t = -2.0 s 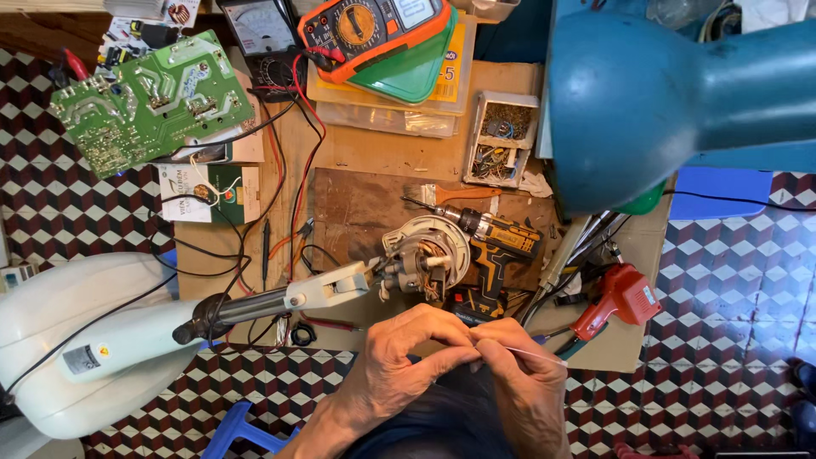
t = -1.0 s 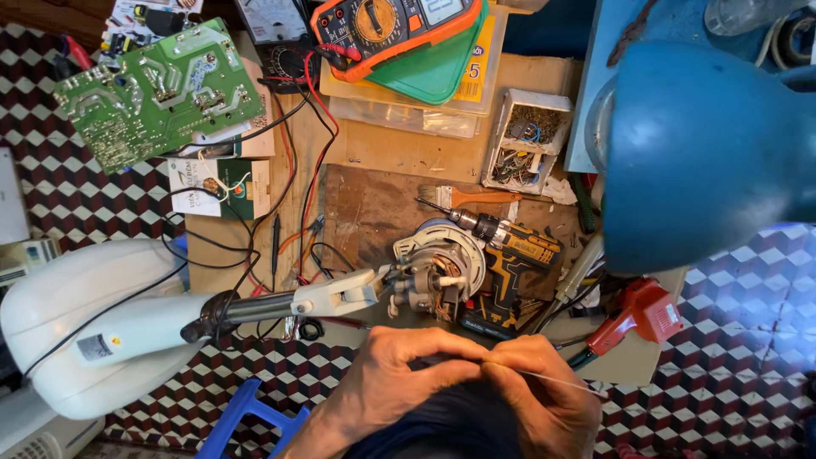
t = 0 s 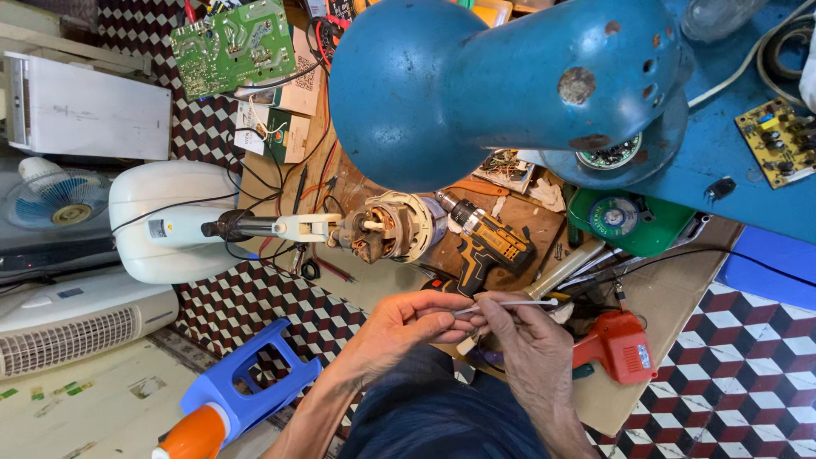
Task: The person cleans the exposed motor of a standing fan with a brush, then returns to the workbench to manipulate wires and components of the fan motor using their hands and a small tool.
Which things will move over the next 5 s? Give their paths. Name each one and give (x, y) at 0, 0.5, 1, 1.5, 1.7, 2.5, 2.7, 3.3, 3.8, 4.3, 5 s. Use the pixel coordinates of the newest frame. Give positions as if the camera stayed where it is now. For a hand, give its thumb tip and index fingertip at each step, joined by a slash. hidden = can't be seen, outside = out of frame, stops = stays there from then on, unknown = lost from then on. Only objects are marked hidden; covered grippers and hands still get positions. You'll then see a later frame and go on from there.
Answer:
white plastic cable tie: (507, 303) (509, 298) (522, 290) (516, 292) (514, 291) (472, 300) (482, 297) (453, 292) (387, 270) (374, 270) (371, 269)
left hand: (446, 315)/(466, 302) (454, 316)/(461, 304) (456, 306)/(463, 297) (451, 311)/(457, 300) (448, 308)/(457, 297) (405, 279)/(413, 272) (414, 281)/(423, 274) (354, 283)/(359, 260) (323, 244)/(318, 199) (339, 254)/(342, 199) (344, 254)/(347, 200)
right hand: (490, 310)/(484, 295) (490, 307)/(483, 291) (501, 301)/(489, 289) (497, 298)/(485, 287) (496, 298)/(484, 287) (456, 299)/(447, 285) (471, 298)/(461, 282) (438, 282)/(438, 268) (386, 252)/(396, 240) (380, 249)/(388, 233) (376, 248)/(383, 231)

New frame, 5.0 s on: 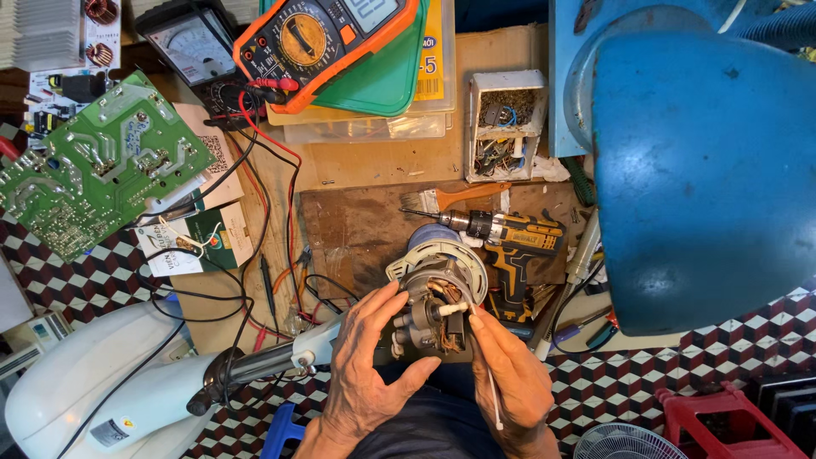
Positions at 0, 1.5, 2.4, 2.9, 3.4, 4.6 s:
white plastic cable tie: (488, 363) (609, 384) (603, 376) (599, 395) (585, 379) (511, 368)
left hand: (437, 361)/(400, 295) (486, 406)/(469, 380) (543, 387)/(551, 355) (525, 386)/(538, 374) (521, 398)/(536, 365) (445, 383)/(455, 353)
right hand: (470, 333)/(475, 313) (579, 372)/(576, 360) (600, 391)/(585, 378) (593, 422)/(579, 406) (561, 366)/(566, 363) (500, 356)/(495, 346)

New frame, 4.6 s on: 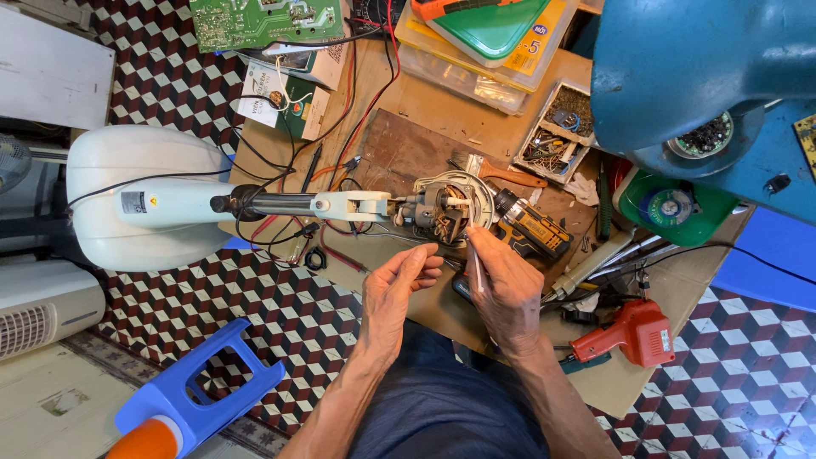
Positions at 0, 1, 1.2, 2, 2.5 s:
white plastic cable tie: (476, 258) (491, 225) (486, 223) (485, 222) (481, 229)
left hand: (417, 255)/(435, 248) (421, 251)/(432, 240) (420, 248)/(429, 235) (411, 227)/(409, 171) (421, 232)/(426, 181)
right hand: (471, 249)/(474, 228) (478, 220)/(484, 207) (474, 221)/(480, 209) (467, 212)/(477, 204) (467, 212)/(476, 197)

